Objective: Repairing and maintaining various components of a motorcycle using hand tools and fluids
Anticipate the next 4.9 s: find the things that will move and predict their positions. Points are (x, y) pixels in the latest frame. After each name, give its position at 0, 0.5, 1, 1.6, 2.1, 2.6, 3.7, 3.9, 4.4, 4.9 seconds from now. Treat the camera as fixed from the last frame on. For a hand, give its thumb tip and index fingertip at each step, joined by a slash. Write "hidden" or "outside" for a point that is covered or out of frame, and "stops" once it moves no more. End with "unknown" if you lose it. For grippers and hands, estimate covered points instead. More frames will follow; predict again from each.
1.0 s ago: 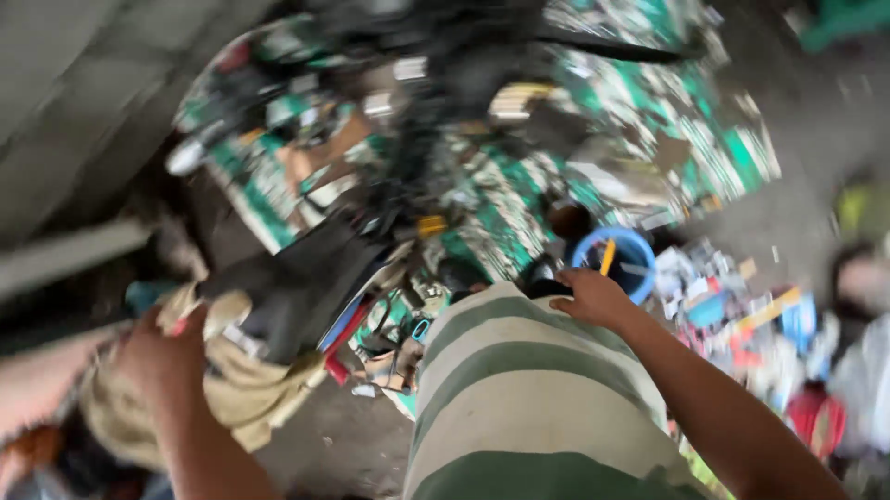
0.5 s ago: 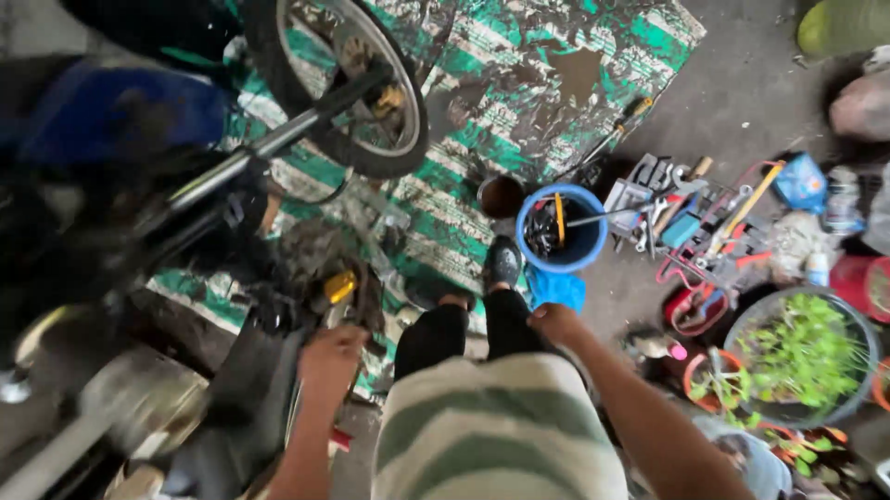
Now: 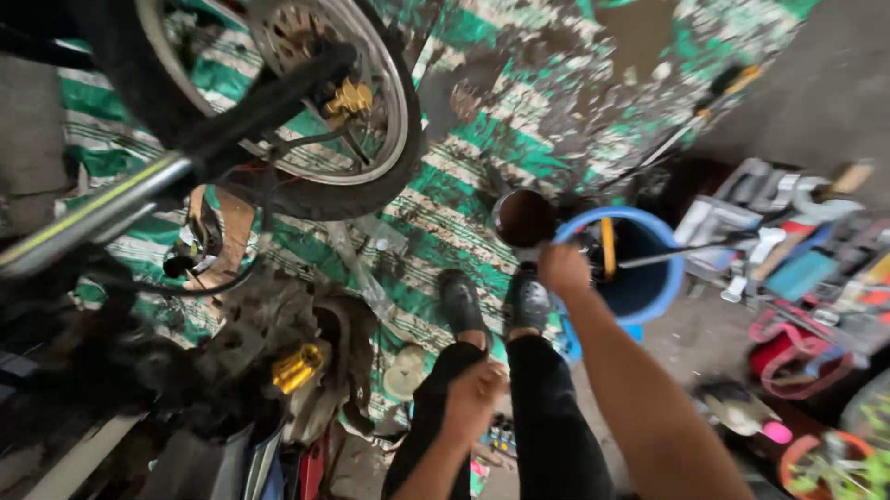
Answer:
small metal saucepan of brown fluid: (524, 218) (528, 216) (514, 213) (623, 338) (747, 401) (739, 363) (745, 375) stops
left hand: (506, 375)/(506, 372) (512, 354)/(515, 350) (505, 360)/(509, 353) (541, 418)/(539, 409) (583, 439)/(571, 432) (570, 410)/(557, 404) (473, 465)/(462, 434) outside/(395, 471) outside/(324, 476) (270, 463)/(275, 420)
right hand: (541, 253)/(547, 259) (561, 200)/(563, 197) (538, 210)/(544, 211) (621, 375)/(612, 378) (700, 424)/(692, 429) (700, 384)/(694, 388) outside outside outside outside/(687, 460)

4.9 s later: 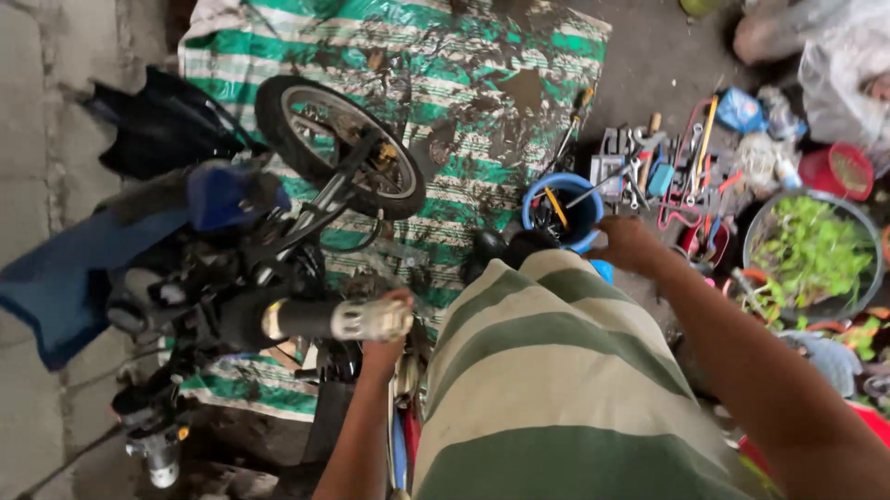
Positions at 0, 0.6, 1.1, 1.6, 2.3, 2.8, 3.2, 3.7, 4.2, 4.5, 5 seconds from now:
left hand: (416, 313)/(413, 289) (394, 285)/(388, 279) (434, 253)/(434, 259) (465, 331)/(464, 322) (321, 246)/(306, 355) unknown
right hand: (580, 256)/(589, 231) (430, 131)/(417, 111) (528, 18)/(531, 9) outside outside outside outside (438, 10)/(433, 12) (459, 111)/(455, 109) (455, 110)/(448, 104) (439, 128)/(437, 135)

